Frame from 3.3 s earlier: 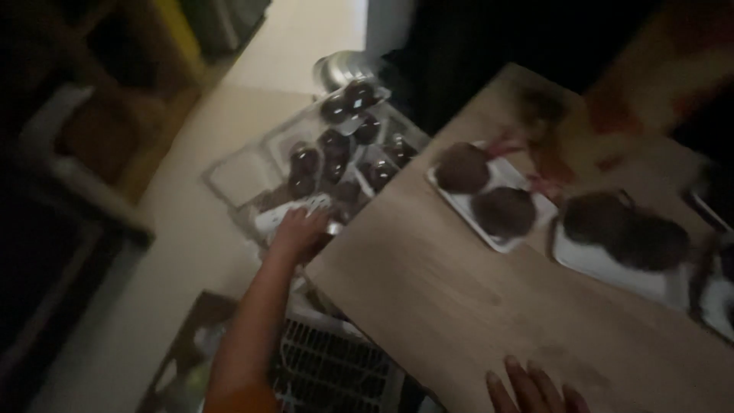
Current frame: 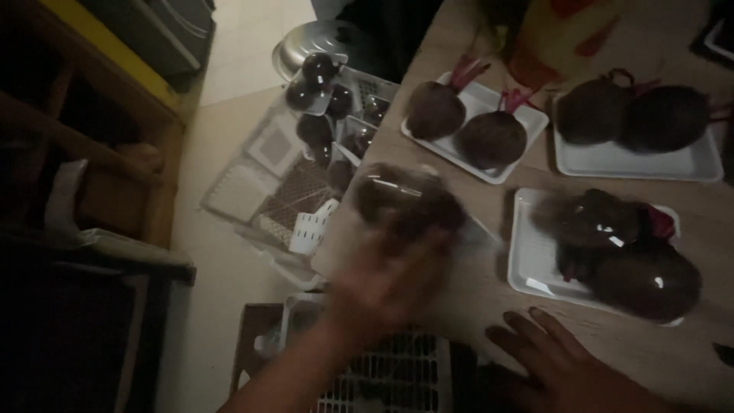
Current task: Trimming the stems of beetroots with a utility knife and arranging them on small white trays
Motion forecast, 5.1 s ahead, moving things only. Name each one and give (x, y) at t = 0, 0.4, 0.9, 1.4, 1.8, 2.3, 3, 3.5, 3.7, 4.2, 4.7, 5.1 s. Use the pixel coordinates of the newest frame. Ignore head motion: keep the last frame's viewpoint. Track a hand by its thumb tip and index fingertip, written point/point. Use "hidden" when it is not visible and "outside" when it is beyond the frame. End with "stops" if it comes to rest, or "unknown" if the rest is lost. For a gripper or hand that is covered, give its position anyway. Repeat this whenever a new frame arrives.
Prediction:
white foam tray with beetroots: hidden hidden (349, 172) (326, 165) (194, 219) outside outside outside outside outside outside outside
wrapped tray of dark beetroots: (419, 218) outside stops
beetroot with long red stems: hidden hidden hidden hidden hidden hidden (725, 406) outside outside outside outside outside
left hand: (416, 268)/(429, 238) (311, 179)/(308, 178) (355, 173)/(342, 135) (303, 146)/(306, 144) (185, 225)/(104, 236) outside/(436, 317) outside/(602, 398) outside/(678, 378) outside outside outside outside
right hand: (504, 384)/(493, 334) (515, 365)/(509, 329) unknown

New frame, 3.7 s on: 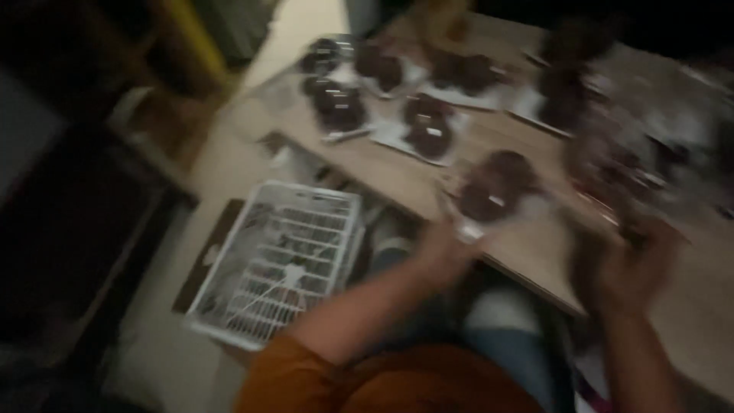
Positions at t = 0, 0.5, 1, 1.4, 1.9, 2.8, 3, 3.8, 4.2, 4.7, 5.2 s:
white foam tray with beetroots: (493, 195) (539, 204) (577, 211) (524, 207) (523, 206) (526, 203) (526, 204) (527, 205) (528, 208) (531, 203) (535, 203)
green utility knife: (628, 227) (621, 228) (613, 229) (605, 230) (577, 301) (560, 276) (575, 287) (667, 297) (660, 303) (668, 306) (668, 306)
beetroot with long red stems: (510, 176) (553, 195) (590, 212) (534, 208) (532, 211) (534, 210) (534, 209) (535, 210) (536, 211) (535, 209) (541, 209)
left hand: (496, 239)/(496, 231) (649, 353)/(686, 345) (522, 182)/(535, 162) (509, 208)/(519, 168) (531, 226)/(527, 183) (533, 231)/(529, 183) (533, 232)/(529, 182) (533, 236)/(529, 183) (534, 240)/(529, 182) stops

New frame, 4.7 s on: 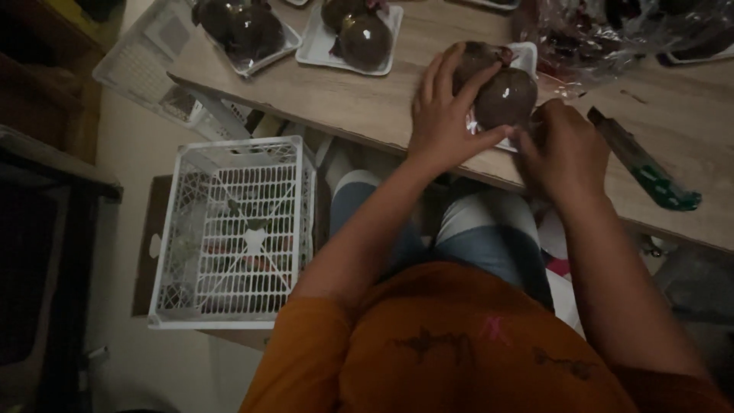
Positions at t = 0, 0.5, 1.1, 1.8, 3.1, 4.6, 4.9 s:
white foam tray with beetroots: (500, 92) (504, 91) (497, 92) (496, 95) (487, 107) (492, 100) (496, 101)
clear plastic wrap: hidden (524, 118) (533, 117) (521, 120) (494, 120) (524, 95) (525, 88)
beetroot with long red stems: (506, 98) (512, 96) hidden hidden (481, 109) (513, 71) (522, 73)
left hand: (511, 132)/(496, 67) (510, 135)/(498, 69) (525, 142)/(553, 94) (518, 113)/(531, 108) (463, 91)/(463, 78) (499, 132)/(507, 77) (495, 135)/(506, 81)
right hand: (517, 131)/(543, 129) (548, 123)/(546, 124) (547, 119)/(546, 122) (528, 123)/(530, 128) (546, 136)/(547, 125) (538, 86)/(539, 78) (541, 79)/(546, 74)

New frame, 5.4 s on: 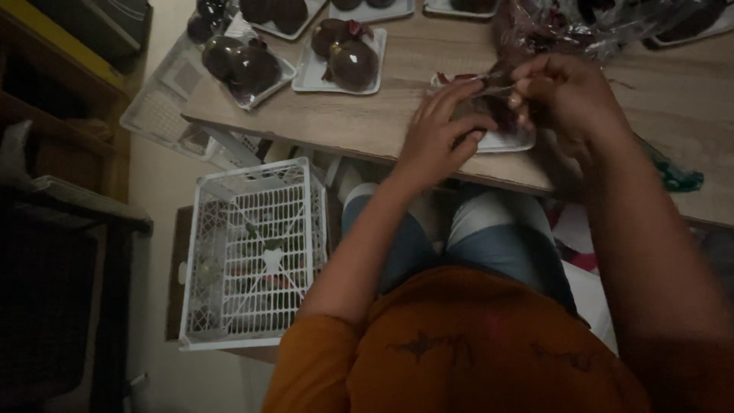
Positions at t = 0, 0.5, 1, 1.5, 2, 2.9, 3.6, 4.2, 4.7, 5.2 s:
white foam tray with beetroots: (487, 112) (474, 113) (456, 108) (482, 106) (481, 107) (479, 119) (478, 118) (478, 118) (469, 125) (456, 126)
clear plastic wrap: (500, 88) (508, 95) (487, 97) (540, 105) (550, 105) (531, 134) (559, 120) (528, 139) (511, 159) (489, 160)
beetroot with long red stems: hidden hidden hidden (520, 113) (516, 111) (502, 128) (497, 127) (494, 131) (482, 139) (476, 135)
left hand: (479, 132)/(492, 128) (496, 136)/(491, 145) (454, 136)/(464, 144) (453, 127)/(455, 135) (442, 141)/(451, 135) (443, 156)/(431, 147) (430, 151)/(424, 141) (449, 156)/(446, 151) (440, 175)/(441, 174) (455, 178)/(462, 177)
right hand: (522, 84)/(522, 74) (508, 142)/(509, 117) (506, 152)/(491, 139) (581, 127)/(567, 118) (595, 101)/(598, 106) (579, 120)/(601, 112) (618, 97)/(632, 93) (548, 160)/(535, 136) (494, 178)/(516, 135) (476, 165)/(503, 140)

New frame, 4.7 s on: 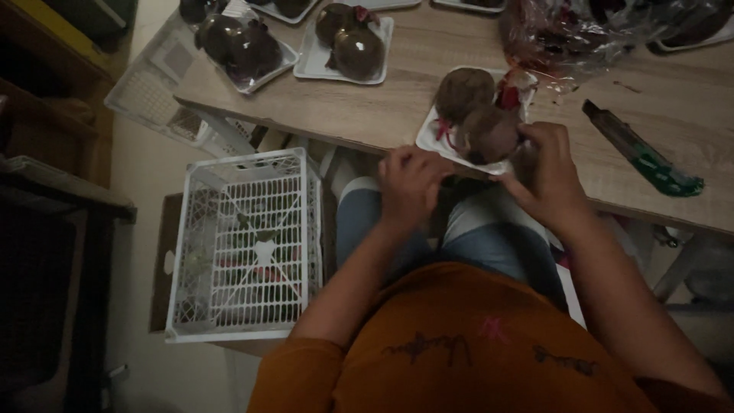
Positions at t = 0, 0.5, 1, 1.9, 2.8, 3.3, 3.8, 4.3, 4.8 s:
white foam tray with beetroots: (476, 119) (462, 120) (462, 121) (464, 115) (442, 115) (441, 116) (458, 117) (469, 95) (483, 91)
clear plastic wrap: (516, 155) (494, 155) (491, 163) (485, 161) (533, 125) (714, 73) outside outside outside
beetroot with long red stems: (489, 134) (484, 129) (474, 133) (474, 129) (411, 129) (409, 129) (411, 136) (415, 87) (430, 97)
left hand: (444, 169)/(444, 168) (459, 172)/(465, 172) (450, 186)/(461, 176) (425, 129)/(435, 150) (385, 115)/(380, 134) (385, 116)/(376, 130) (421, 167)/(395, 124) (406, 110)/(398, 71) (430, 123)/(417, 92)
right hand: (498, 174)/(523, 132) (481, 160)/(510, 135) (489, 176)/(477, 163) (483, 162)/(494, 161) (594, 135)/(589, 122) outside outside outside outside

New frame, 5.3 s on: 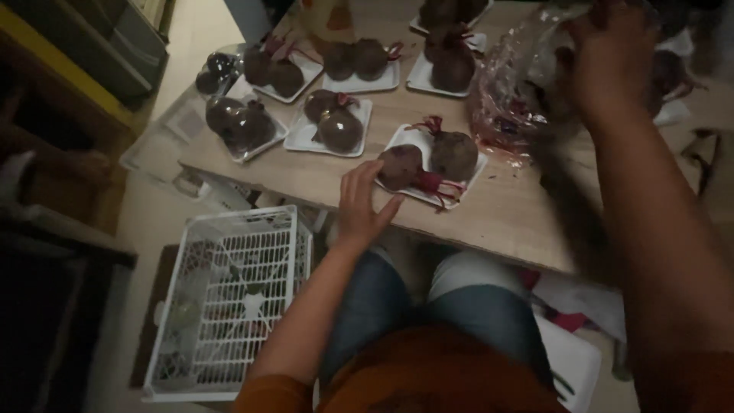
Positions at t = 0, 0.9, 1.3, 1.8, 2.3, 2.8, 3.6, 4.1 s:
green utility knife: (588, 217) (571, 211) (580, 202) (592, 200) (656, 32) (616, 43) (619, 44) (612, 39)
beetroot with long red stems: (400, 166) (400, 166) (400, 166) (392, 162) (488, 52) (470, 80) (510, 82) (502, 71)
left hand: (401, 194)/(381, 165) (393, 190)/(380, 157) (401, 195)/(382, 137) (397, 190)/(392, 139) (462, 46)/(499, 46) (455, 69)/(495, 70) (505, 76)/(493, 51) (517, 81)/(493, 40)
right hand: (567, 61)/(568, 18) (573, 230)/(581, 200) (583, 226)/(591, 198) (597, 223)/(611, 197) (648, 51)/(675, 16) (624, 52)/(647, 24) (632, 60)/(633, 29) (621, 60)/(609, 38)

